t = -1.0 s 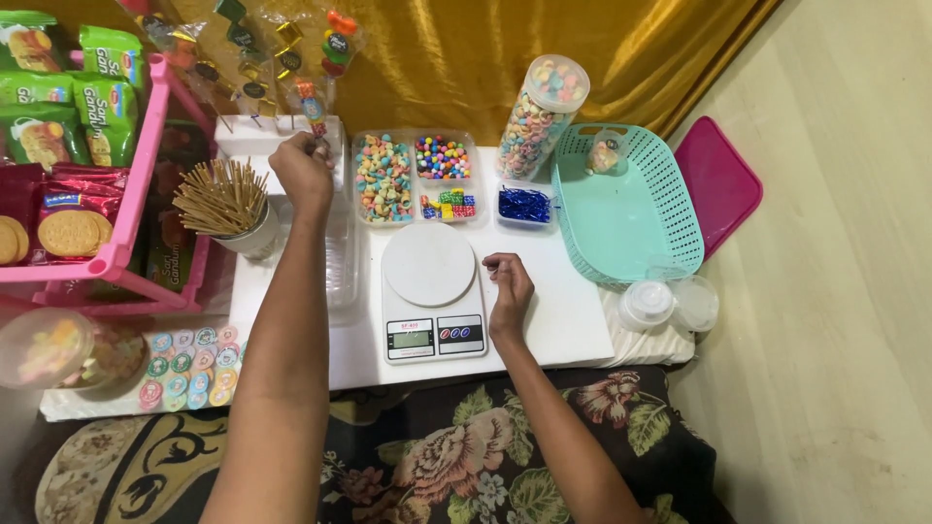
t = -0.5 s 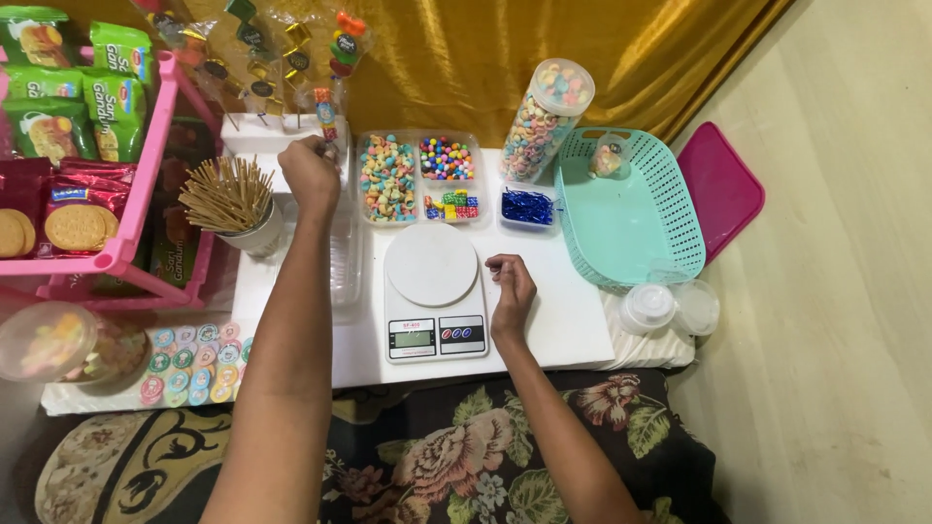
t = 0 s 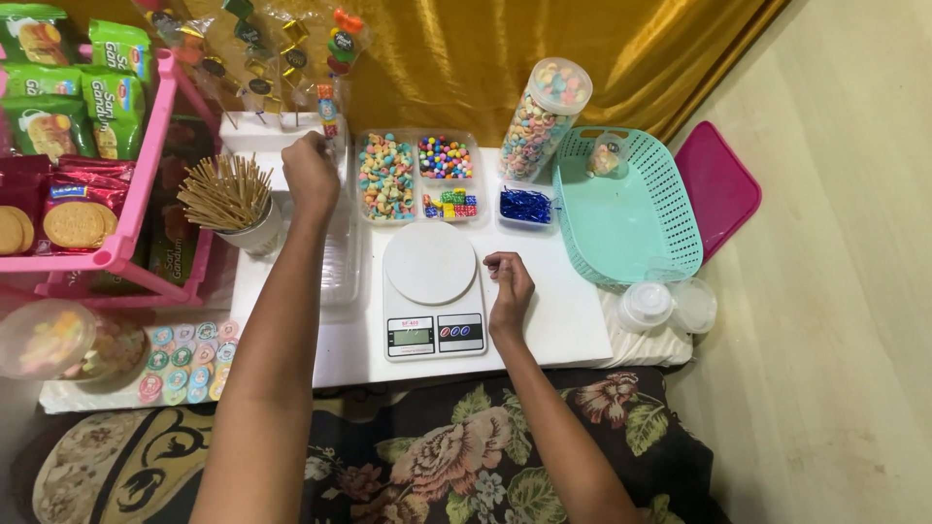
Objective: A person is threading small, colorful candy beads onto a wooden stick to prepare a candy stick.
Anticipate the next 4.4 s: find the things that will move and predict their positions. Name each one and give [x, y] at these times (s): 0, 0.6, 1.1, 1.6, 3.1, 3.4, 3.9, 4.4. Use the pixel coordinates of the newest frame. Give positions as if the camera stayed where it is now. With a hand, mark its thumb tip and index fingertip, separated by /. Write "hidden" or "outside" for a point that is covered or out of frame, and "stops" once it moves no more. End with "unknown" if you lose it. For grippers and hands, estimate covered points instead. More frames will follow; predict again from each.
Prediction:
sheet of round pastel stickers: [194, 364] [194, 364] [194, 364] [194, 364] [210, 361] [265, 353] [296, 349] [301, 349]
left hand: [323, 156]/[328, 146] [326, 159]/[323, 146] [350, 160]/[311, 141] [400, 197]/[357, 160] [255, 383]/[250, 330] [309, 386]/[308, 332] [361, 375]/[336, 323] [287, 346]/[252, 316]

